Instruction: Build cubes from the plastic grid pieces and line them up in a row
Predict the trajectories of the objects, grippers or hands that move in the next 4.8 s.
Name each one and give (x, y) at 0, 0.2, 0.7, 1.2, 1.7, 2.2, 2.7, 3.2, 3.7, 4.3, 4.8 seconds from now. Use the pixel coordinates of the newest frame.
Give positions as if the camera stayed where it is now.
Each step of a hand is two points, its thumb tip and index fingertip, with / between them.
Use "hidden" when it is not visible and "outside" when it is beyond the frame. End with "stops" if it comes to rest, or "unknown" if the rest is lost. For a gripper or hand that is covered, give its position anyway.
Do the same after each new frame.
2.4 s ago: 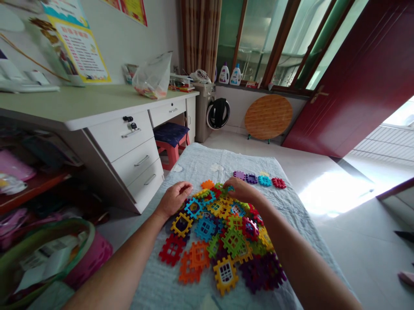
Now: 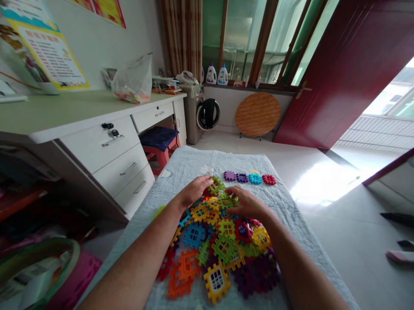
green grid tile: hidden hidden (231, 201) (231, 201) (233, 202) (234, 202) (209, 174) (217, 174) stops
light blue frame tile: hidden hidden (235, 191) (236, 189) (235, 190) (238, 190) (234, 191) (233, 199) stops
left hand: (215, 180)/(219, 183) (221, 186)/(223, 187) (234, 209)/(230, 197) (235, 211)/(233, 192) (235, 212)/(233, 194) (237, 213)/(234, 194) (215, 182)/(212, 168) (218, 180)/(220, 169) (217, 180)/(219, 171) (216, 182)/(220, 169) (192, 189)/(196, 183)
right hand: (229, 210)/(225, 194) (235, 200)/(229, 190) (246, 191)/(240, 184) (246, 195)/(239, 187) (247, 196)/(240, 188) (244, 197)/(239, 190) (239, 198)/(234, 190) (243, 200)/(237, 196) (243, 199)/(238, 194) (240, 207)/(234, 195) (239, 202)/(237, 200)

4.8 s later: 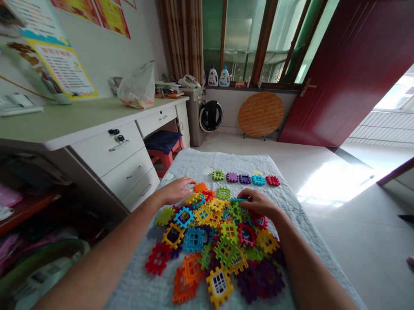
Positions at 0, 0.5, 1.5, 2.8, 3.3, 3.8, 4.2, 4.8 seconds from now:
solid yellow tile: hidden hidden (212, 195) (204, 174) stops
solid orange tile: (200, 187) (200, 187) (200, 187) (200, 187) (200, 187) (200, 187) (200, 187) (211, 194)
left hand: (194, 191)/(199, 185) (198, 208)/(199, 194) (219, 211)/(217, 193) (203, 180)/(205, 173) (204, 179)/(206, 176) (206, 179)/(209, 170) (205, 194)/(203, 183) (210, 195)/(207, 199)

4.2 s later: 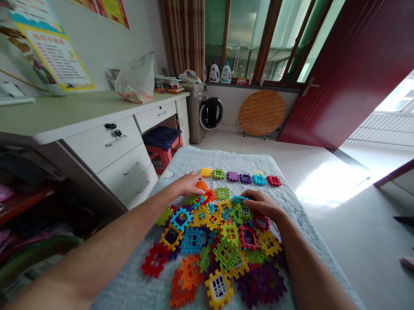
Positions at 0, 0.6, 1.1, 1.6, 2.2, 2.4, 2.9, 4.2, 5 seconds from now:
solid orange tile: (201, 185) (211, 193) (212, 193) (211, 191) (213, 192) (206, 183) (194, 182) (193, 171) (191, 172)
left hand: (205, 193)/(202, 182) (210, 195)/(206, 198) (214, 204)/(213, 190) (209, 196)/(216, 185) (212, 199)/(216, 183) (205, 190)/(208, 178) (195, 191)/(195, 181) (190, 177)/(193, 173) (189, 185)/(192, 163)

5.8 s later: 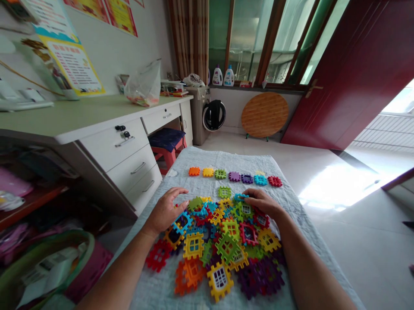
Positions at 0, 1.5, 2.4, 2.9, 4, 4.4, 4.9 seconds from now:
blue frame tile: (182, 222) (182, 222) (183, 223) (200, 213) (212, 212) (210, 212) (209, 214)
left hand: (187, 201)/(189, 193) (182, 196)/(183, 194) (181, 221)/(189, 211) (204, 209)/(204, 203) (211, 209)/(213, 199) (209, 209)/(214, 201) (213, 218)/(215, 201)
right hand: (244, 200)/(242, 199) (244, 195)/(243, 195) (239, 214)/(231, 200) (238, 213)/(231, 200) (213, 220)/(203, 207) (203, 224)/(208, 205) (200, 232)/(206, 207)

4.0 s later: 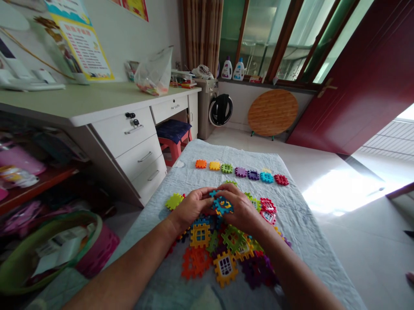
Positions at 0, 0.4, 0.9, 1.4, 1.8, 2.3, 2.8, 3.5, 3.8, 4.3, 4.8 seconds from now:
blue frame tile: (221, 204) (219, 203) (217, 205) (219, 204) (219, 204) (221, 204) (271, 173) (266, 175) stops
left hand: (220, 200)/(222, 191) (218, 200)/(222, 194) (222, 209)/(223, 194) (217, 206)/(218, 191) (215, 206)/(217, 190) (215, 204)/(216, 189) (184, 179)/(182, 175) (186, 183)/(185, 180) (190, 187)/(189, 184) (196, 193)/(196, 188) (197, 195)/(197, 189)
right hand: (221, 211)/(212, 199) (212, 214)/(217, 197) (208, 222)/(214, 199) (216, 218)/(213, 196) (214, 218)/(211, 194) (223, 213)/(216, 196) (270, 178)/(270, 170) (266, 181)/(265, 170) (261, 189)/(259, 177) (252, 208)/(249, 196) (268, 196)/(266, 190)

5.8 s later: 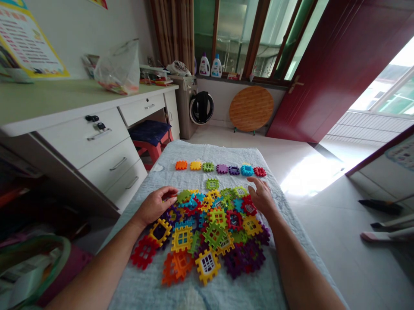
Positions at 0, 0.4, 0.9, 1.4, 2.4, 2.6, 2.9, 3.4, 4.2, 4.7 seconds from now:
lime green grid tile: (218, 216) (218, 216) (218, 216) (218, 216) (217, 217) (220, 213) (245, 184) (234, 191) (216, 202) (177, 166)
left hand: (178, 198)/(179, 193) (177, 198)/(178, 193) (177, 198)/(178, 193) (177, 198)/(178, 193) (177, 197)/(179, 194) (177, 197)/(178, 194) (177, 197)/(179, 194) (176, 195)/(178, 193) (219, 211)/(219, 195) (178, 175)/(179, 163)
right hand: (249, 187)/(245, 181) (243, 197)/(238, 187) (239, 196)/(238, 186) (237, 193)/(238, 183) (223, 229)/(213, 213) (227, 220)/(217, 206) (245, 191)/(242, 178) (239, 198)/(233, 186) (222, 212)/(216, 184) (235, 193)/(239, 172)

